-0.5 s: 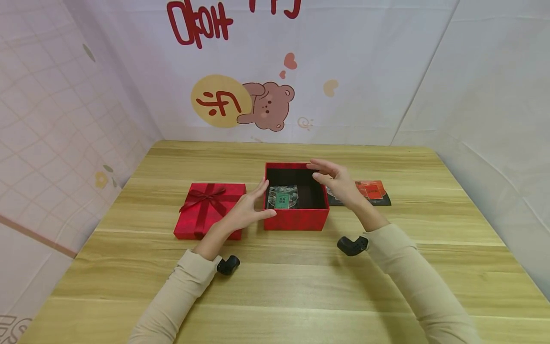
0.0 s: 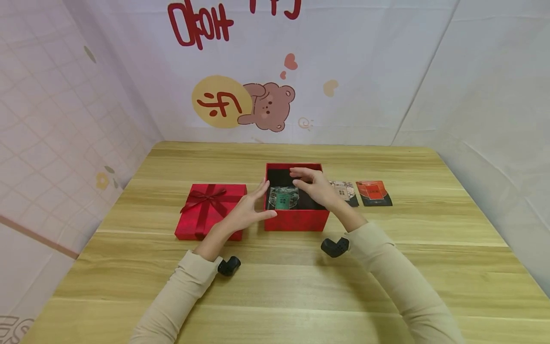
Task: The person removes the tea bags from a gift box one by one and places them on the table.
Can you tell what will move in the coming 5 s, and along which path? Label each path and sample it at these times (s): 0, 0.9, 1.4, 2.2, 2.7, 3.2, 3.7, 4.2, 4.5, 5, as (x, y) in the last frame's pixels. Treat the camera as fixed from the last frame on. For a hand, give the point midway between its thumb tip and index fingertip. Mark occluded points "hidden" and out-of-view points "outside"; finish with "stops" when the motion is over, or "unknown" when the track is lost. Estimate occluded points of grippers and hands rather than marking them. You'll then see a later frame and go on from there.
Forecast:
green-label tea bag: (284, 199) (284, 199) (284, 199) (281, 199) (279, 196) (277, 195) (278, 193) (279, 186) (281, 185) (284, 180)
right hand: (292, 175) (292, 185) (295, 190) (292, 194) (288, 191) (283, 193) (282, 192) (285, 186) (286, 185) (290, 180)

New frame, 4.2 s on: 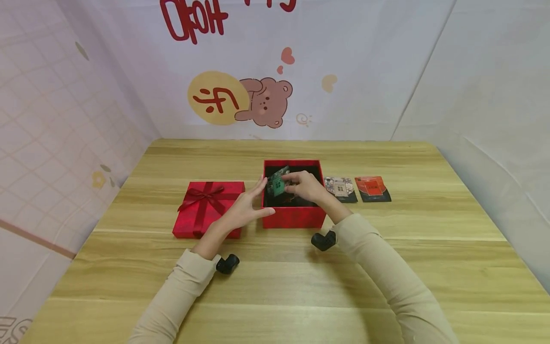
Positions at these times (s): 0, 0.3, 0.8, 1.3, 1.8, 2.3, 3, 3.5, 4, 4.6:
green-label tea bag: (277, 183) (279, 182) (281, 178) (294, 172) (312, 173) (337, 176) (356, 190) (352, 208) (348, 216) (348, 218)
right hand: (283, 184) (284, 182) (287, 177) (302, 172) (322, 171) (346, 174) (364, 190) (362, 209) (358, 217) (358, 220)

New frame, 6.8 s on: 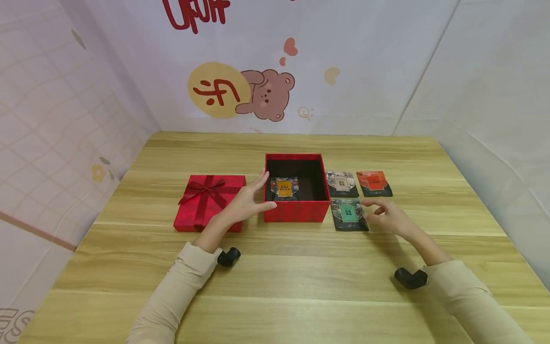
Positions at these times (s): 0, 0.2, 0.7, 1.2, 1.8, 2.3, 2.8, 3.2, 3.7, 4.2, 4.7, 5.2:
right hand: (364, 210) (363, 201) (346, 182) (328, 176) (314, 174) (302, 175) (292, 174) (289, 182) (288, 187) (289, 190) (285, 189) (284, 184)

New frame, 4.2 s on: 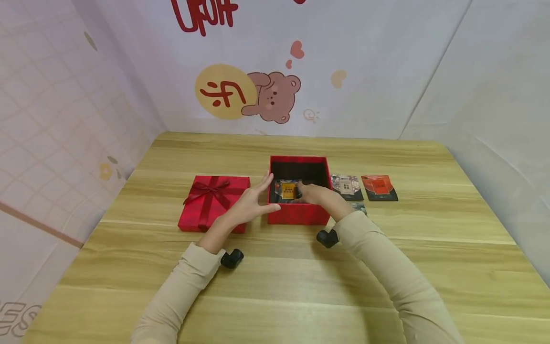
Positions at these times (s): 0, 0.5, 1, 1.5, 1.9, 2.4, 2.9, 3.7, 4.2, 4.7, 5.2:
yellow-label tea bag: (288, 191) (286, 191) (283, 187) (281, 186) (281, 185) (281, 185) (282, 184) (284, 178) (287, 176) (295, 172) (310, 173)
right hand: (294, 192) (289, 191) (288, 187) (286, 185) (286, 185) (285, 185) (286, 184) (289, 179) (292, 177) (303, 174) (318, 173)

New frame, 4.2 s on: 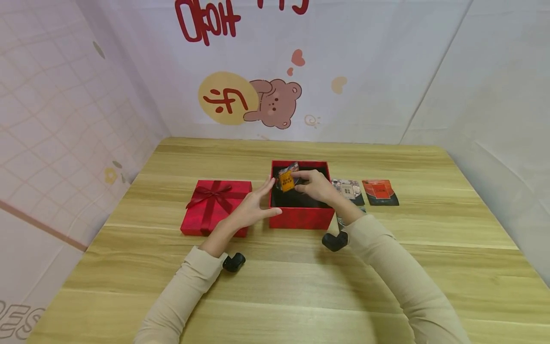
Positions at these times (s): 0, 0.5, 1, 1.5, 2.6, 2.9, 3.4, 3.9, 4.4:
yellow-label tea bag: (288, 180) (296, 176) (311, 177) (330, 179) (358, 188) (368, 195) (385, 212) (393, 223) (395, 224)
right hand: (293, 181) (304, 178) (319, 177) (341, 180) (367, 188) (377, 195) (394, 211) (405, 224) (405, 227)

